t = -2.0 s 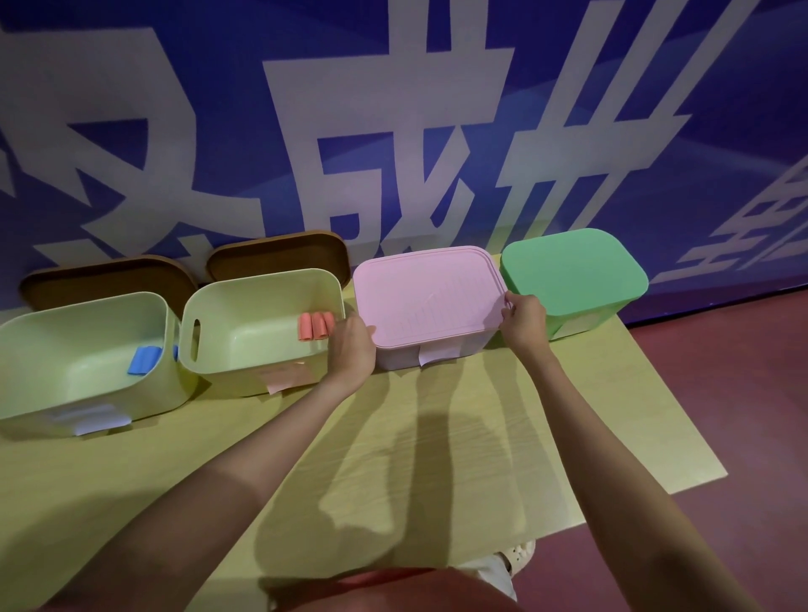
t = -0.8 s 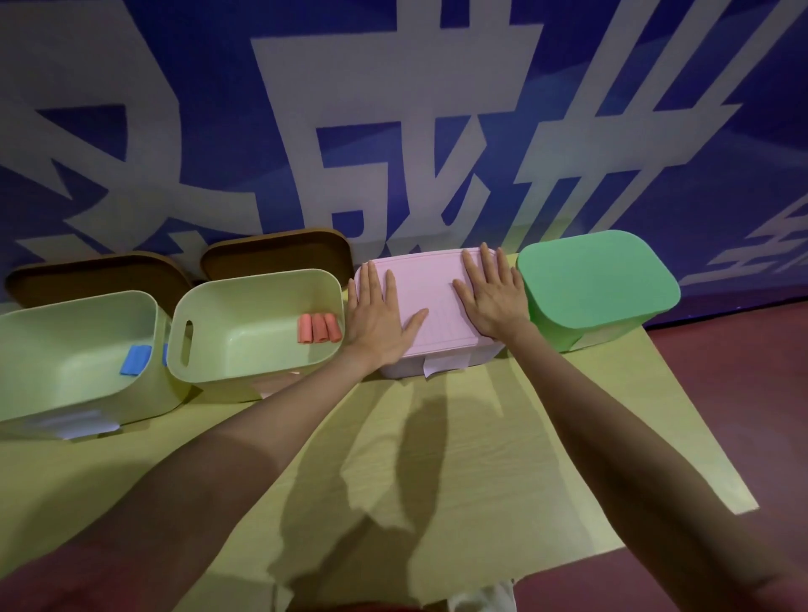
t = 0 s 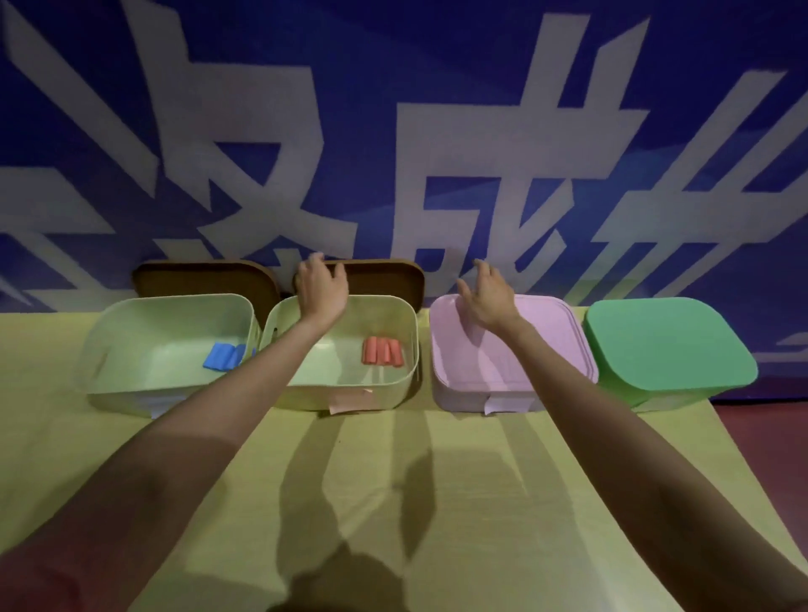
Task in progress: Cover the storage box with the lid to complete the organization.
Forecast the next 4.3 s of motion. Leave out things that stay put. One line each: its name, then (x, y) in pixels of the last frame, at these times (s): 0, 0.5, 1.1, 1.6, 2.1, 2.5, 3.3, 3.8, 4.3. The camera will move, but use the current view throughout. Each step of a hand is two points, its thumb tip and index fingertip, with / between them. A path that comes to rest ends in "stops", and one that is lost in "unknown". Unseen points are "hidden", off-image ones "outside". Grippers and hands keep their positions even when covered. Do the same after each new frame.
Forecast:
brown plastic lid: (361, 284) (348, 283) (348, 279) (348, 316) (344, 334) stops
left hand: (338, 264)/(324, 257) (295, 259)/(299, 273) (279, 253)/(283, 259) (280, 305)/(267, 302) (273, 339)/(259, 334) (268, 357)/(266, 360) (263, 351)/(258, 344) (258, 354)/(254, 349) (259, 356)/(254, 356)
right hand: (457, 278)/(474, 262) (406, 262)/(416, 266) (407, 246)/(407, 271) (413, 324)/(412, 332) (395, 369)/(397, 366) (387, 387)/(388, 387) (384, 391)/(387, 374) (385, 399)/(393, 377) (391, 404)/(395, 376)

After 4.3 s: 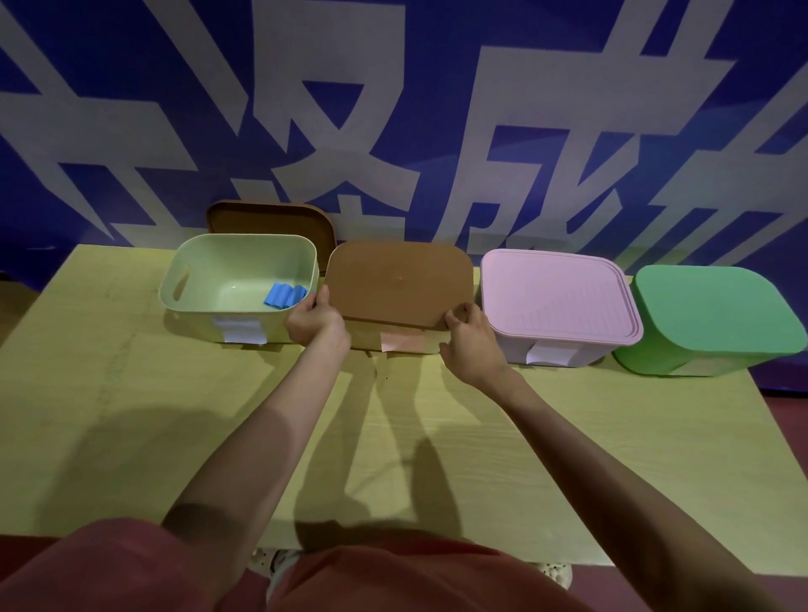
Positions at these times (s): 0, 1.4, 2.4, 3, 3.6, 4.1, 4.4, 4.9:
left hand: (324, 291)/(319, 291) (315, 287)/(324, 291) (319, 286)/(321, 287) (323, 282)/(321, 296) (359, 271)/(342, 249) (371, 273)/(353, 247) (345, 247)/(335, 219) (197, 192)/(201, 210)
right hand: (443, 343)/(447, 319) (443, 282)/(471, 267) (437, 278)/(466, 264) (434, 278)/(465, 264) (400, 264)/(422, 236) (406, 268)/(426, 242) (391, 254)/(414, 228) (306, 204)/(318, 222)

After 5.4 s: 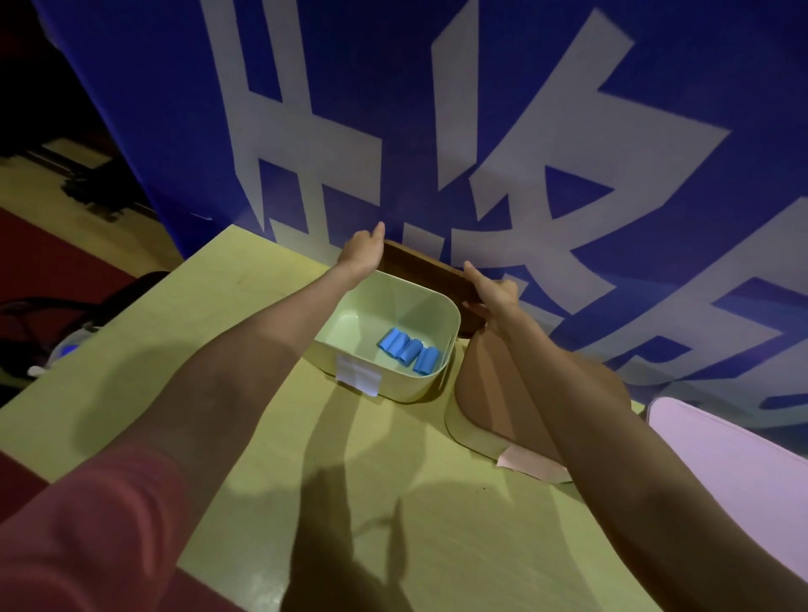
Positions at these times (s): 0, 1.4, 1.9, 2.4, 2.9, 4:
brown plastic lid: (428, 275) (387, 304) (385, 309) (383, 314) stops
left hand: (378, 221)/(378, 246) (307, 287)/(299, 279) (310, 296)/(302, 288) (301, 308)/(301, 299) (302, 309)/(304, 299) (371, 290)/(370, 262)
right hand: (464, 263)/(476, 281) (407, 369)/(432, 330) (410, 374)/(423, 361) (410, 378)/(426, 359) (423, 380)/(432, 350) (402, 312)/(434, 292)

